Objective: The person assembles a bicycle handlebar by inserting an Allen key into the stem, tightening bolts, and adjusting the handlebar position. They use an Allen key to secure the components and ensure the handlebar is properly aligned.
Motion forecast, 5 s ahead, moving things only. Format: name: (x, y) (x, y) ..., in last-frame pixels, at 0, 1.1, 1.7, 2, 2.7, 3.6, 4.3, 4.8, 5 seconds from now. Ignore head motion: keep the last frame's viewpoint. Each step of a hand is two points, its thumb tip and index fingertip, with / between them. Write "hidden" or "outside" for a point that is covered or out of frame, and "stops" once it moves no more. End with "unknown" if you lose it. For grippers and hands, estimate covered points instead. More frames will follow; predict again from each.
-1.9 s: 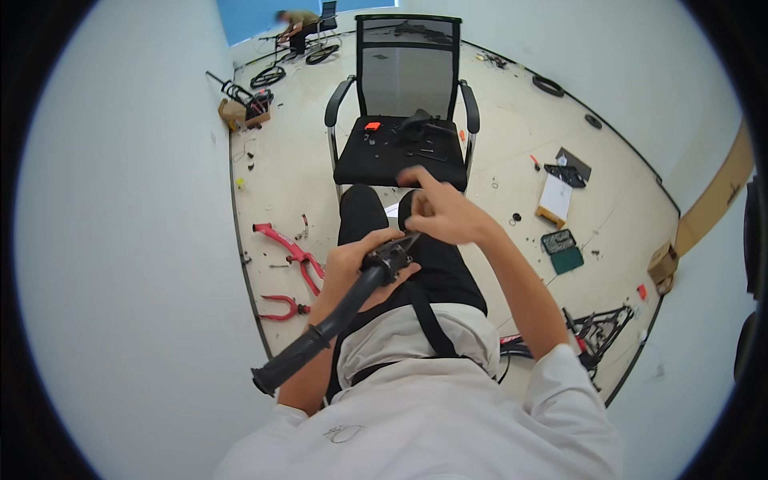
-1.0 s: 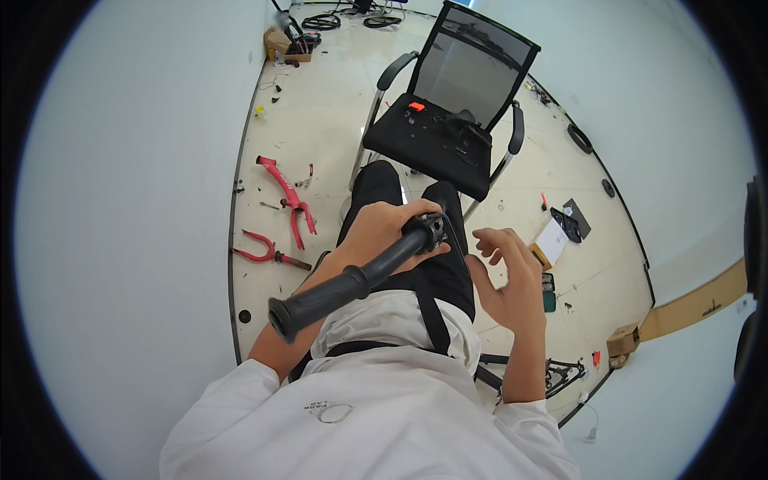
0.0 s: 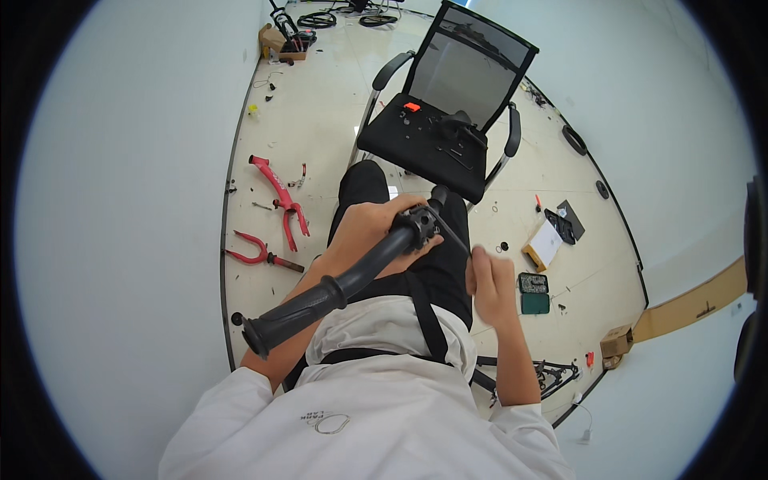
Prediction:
black bicycle handlebar with stem: (414, 228) (406, 264) (417, 236) (435, 258) (425, 247) (423, 237) (424, 244) (426, 260) (431, 256)
Allen key: (450, 233) hidden (438, 237) (461, 202) (447, 194) (445, 203) (434, 191) (440, 204) (442, 210)
left hand: (433, 246)/(425, 205) (436, 269)/(436, 236) (432, 251)/(428, 215) (444, 271)/(442, 233) (434, 261)/(438, 219) (439, 256)/(437, 211) (439, 266)/(438, 222) (443, 268)/(441, 238) (441, 272)/(438, 237)
right hand: (474, 251)/(471, 280) (410, 218)/(449, 235) (425, 254)/(449, 275) (454, 156)/(473, 176) (438, 135)/(455, 160) (452, 178)/(462, 194) (429, 153)/(435, 158) (387, 167)/(422, 189) (407, 133)/(437, 160)

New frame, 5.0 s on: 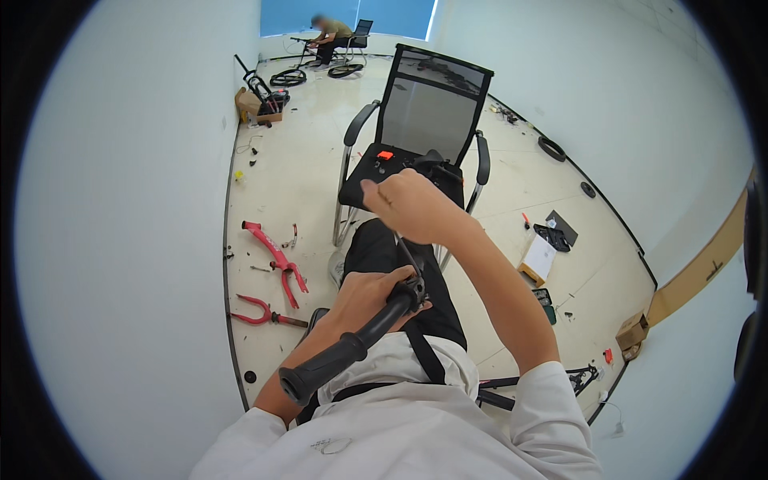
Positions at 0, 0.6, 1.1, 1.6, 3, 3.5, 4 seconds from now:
black bicycle handlebar with stem: (409, 294) (391, 272) (363, 261) (359, 253) (376, 262) (376, 270) (361, 252)
Allen key: (407, 252) (403, 243) (375, 229) (373, 244) (398, 254) (405, 268) (395, 256)
left hand: (421, 307)/(412, 276) (408, 288)/(396, 254) (397, 277)/(382, 243) (388, 260)/(369, 234) (401, 268)/(384, 244) (406, 280)/(392, 255) (377, 255)/(360, 233)
right hand: (363, 192)/(396, 209) (403, 219)/(427, 241) (392, 241)/(399, 231) (390, 257)/(408, 264) (408, 261)/(421, 269) (413, 266)/(425, 276) (402, 277)/(408, 269)

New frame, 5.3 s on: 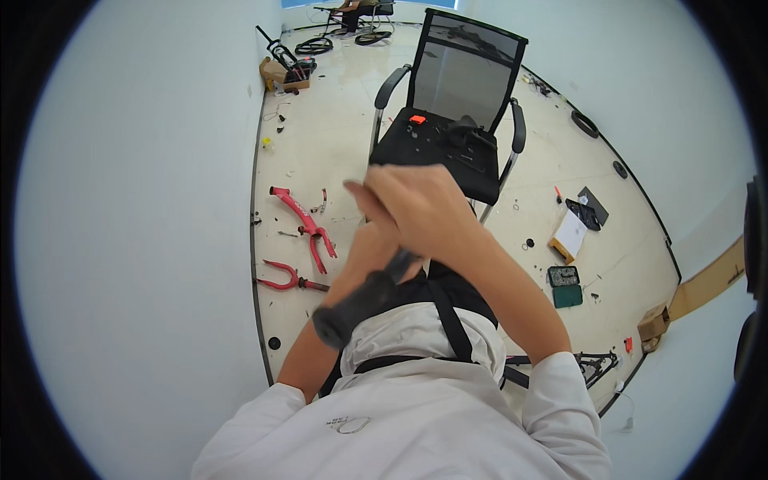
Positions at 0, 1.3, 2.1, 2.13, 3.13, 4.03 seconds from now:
black bicycle handlebar with stem: (401, 260) (422, 236) (410, 262) (414, 266) (392, 225) (388, 256)
Allen key: hidden (446, 223) (416, 223) (417, 221) (438, 244) (360, 194)
left hand: (424, 248)/(415, 228) (450, 249)/(437, 220) (449, 278)/(447, 249) (452, 281)/(449, 252) (420, 232)/(422, 218) (440, 258)/(439, 244)
right hand: (363, 191)/(378, 193) (453, 228)/(442, 231) (438, 258)/(413, 240) (436, 253)/(412, 235) (495, 253)/(495, 228) (357, 202)/(383, 215)

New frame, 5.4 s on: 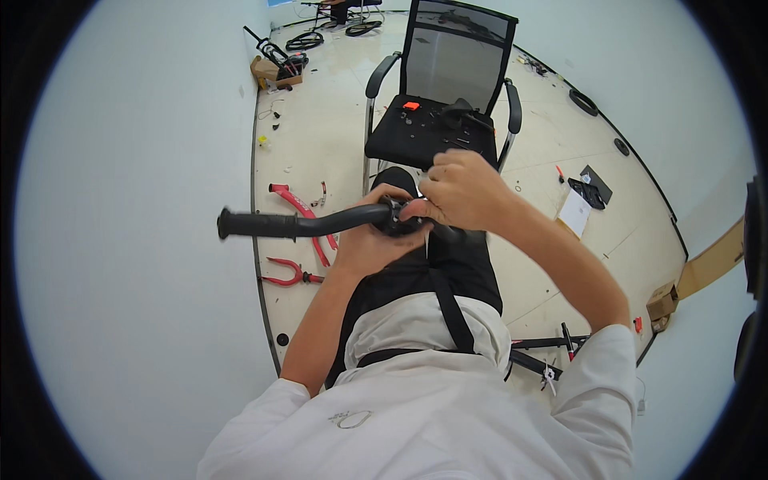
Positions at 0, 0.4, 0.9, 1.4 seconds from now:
black bicycle handlebar with stem: (396, 216) (378, 210) (400, 231) (385, 226)
Allen key: (422, 198) (419, 224) (412, 271) (382, 226)
left hand: (428, 231)/(409, 200) (398, 211)/(377, 194) (436, 260)/(427, 232) (433, 239)/(422, 225)
right hand: (407, 217)/(441, 197) (397, 215)/(427, 235) (438, 288)/(422, 249) (402, 236)/(405, 227)

